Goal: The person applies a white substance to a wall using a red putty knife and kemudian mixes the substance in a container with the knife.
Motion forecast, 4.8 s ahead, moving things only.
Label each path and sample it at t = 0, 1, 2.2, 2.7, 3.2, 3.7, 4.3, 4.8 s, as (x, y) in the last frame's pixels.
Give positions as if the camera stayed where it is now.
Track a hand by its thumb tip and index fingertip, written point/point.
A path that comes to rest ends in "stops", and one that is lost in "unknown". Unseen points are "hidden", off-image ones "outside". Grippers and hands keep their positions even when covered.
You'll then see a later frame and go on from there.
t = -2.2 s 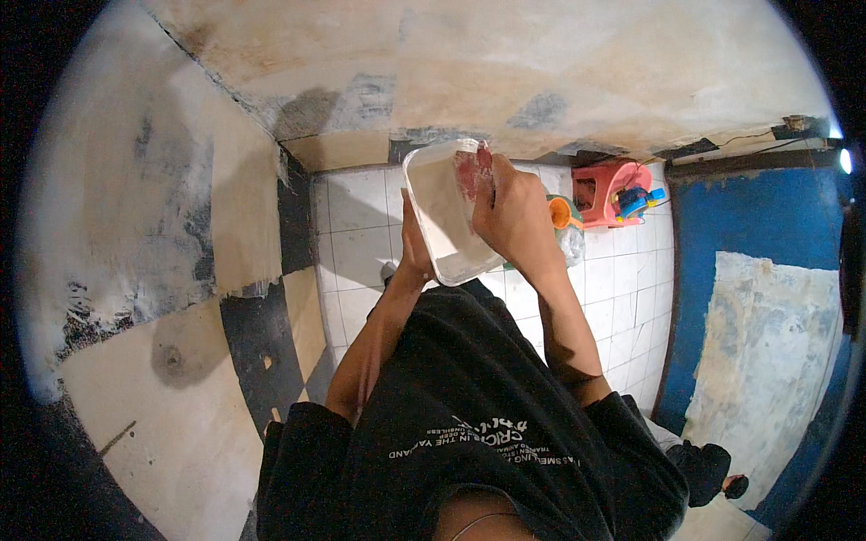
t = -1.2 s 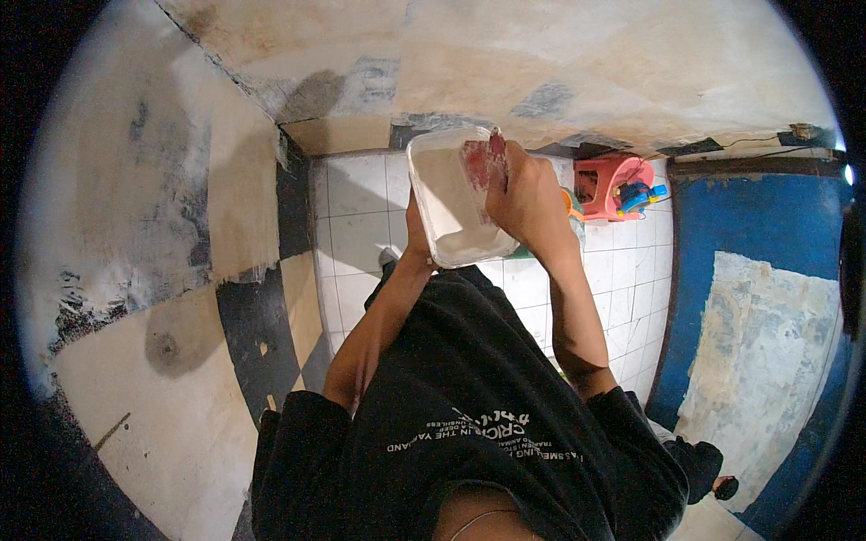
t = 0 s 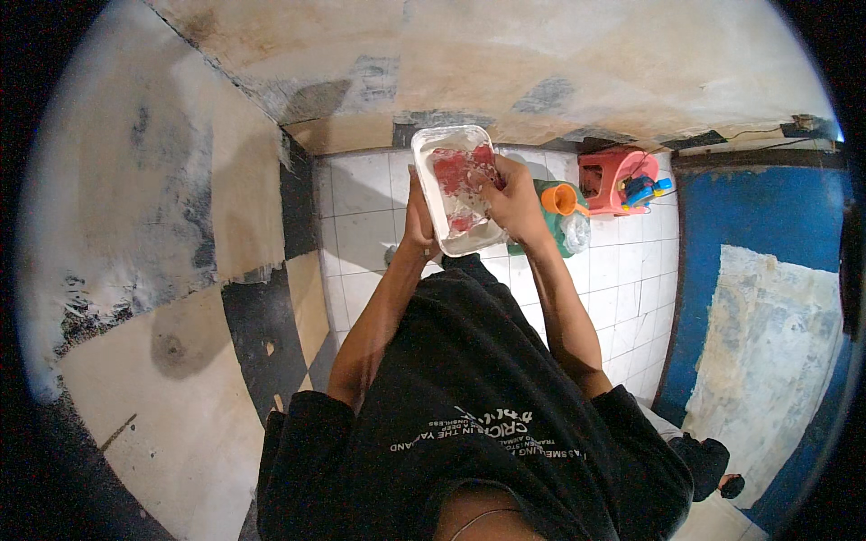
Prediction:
red putty knife: (464, 181) (483, 154) (483, 180) (473, 188) (483, 180) (487, 176) (492, 173) (473, 185)
left hand: (407, 172)/(453, 154) (400, 166)/(436, 146) (405, 170)/(450, 154) (415, 172)/(466, 155) (436, 234)/(448, 160) (417, 168)/(461, 154) (419, 182)/(450, 164) (426, 174)/(473, 161)
right hand: (472, 179)/(470, 170) (494, 166)/(496, 150) (496, 179)/(495, 168) (486, 182)/(487, 177) (495, 175)/(490, 177) (493, 175)/(502, 171) (500, 177)/(507, 179) (484, 185)/(487, 176)

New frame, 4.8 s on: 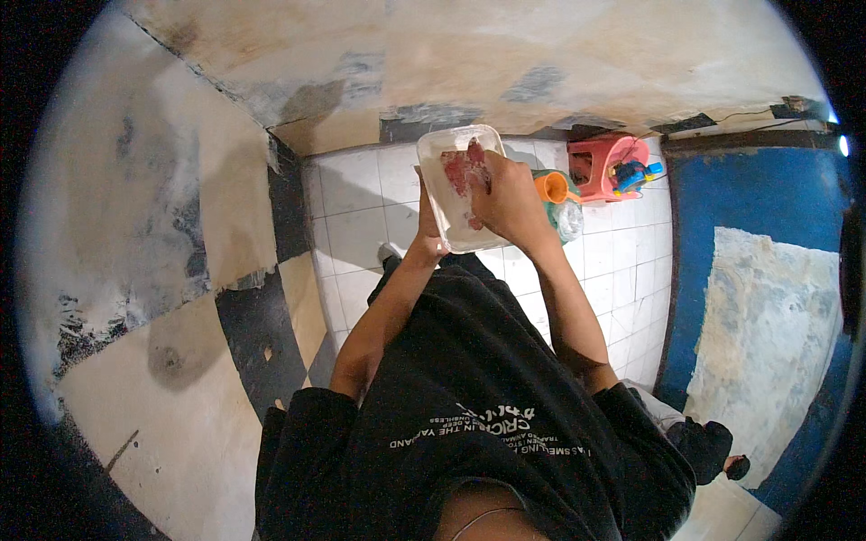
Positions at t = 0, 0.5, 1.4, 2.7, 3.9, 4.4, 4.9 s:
white rectangular plastic container: (463, 188) (471, 169) (439, 164) (430, 208) (455, 184) stops
red putty knife: (465, 176) (528, 176) (518, 105) (512, 92) (525, 86) (525, 87) (515, 89)
left hand: (417, 167)/(464, 152) (437, 153)/(470, 147) (434, 157)/(441, 144) (402, 210)/(422, 180) (426, 180)/(448, 153) stops
right hand: (477, 175)/(480, 167) (543, 182)/(540, 176) (535, 94)/(527, 91) (522, 88)/(512, 85) (541, 83)/(531, 79) (536, 84)/(527, 81) (516, 85)/(511, 84)

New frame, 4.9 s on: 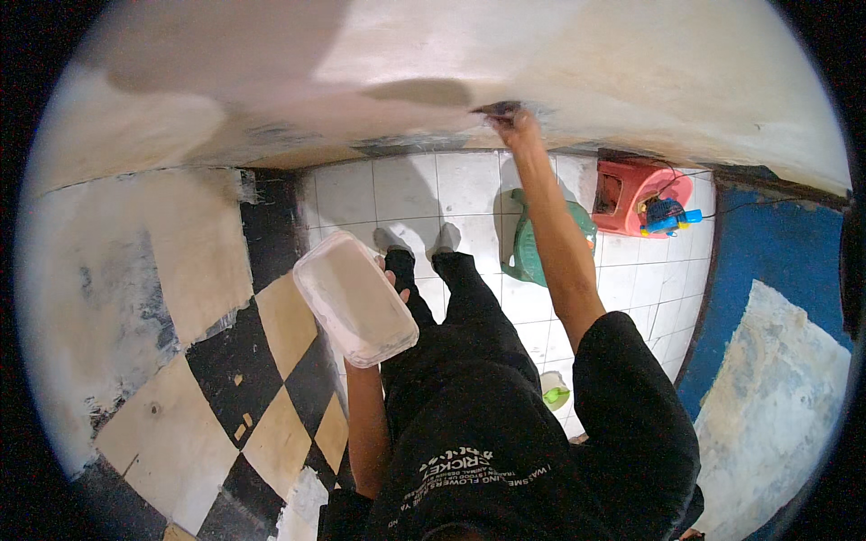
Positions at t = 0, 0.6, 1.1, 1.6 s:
white rectangular plastic container: (355, 298) (359, 295) (359, 289) (390, 259)
red putty knife: (497, 114) (532, 111) (525, 115) (585, 120)
left hand: (322, 297)/(354, 259) (326, 296)/(359, 262) (326, 287)/(364, 252) (362, 254)/(396, 230)
right hand: (496, 110)/(493, 107) (542, 108)/(531, 106) (544, 112)/(533, 107) (597, 109)/(586, 101)

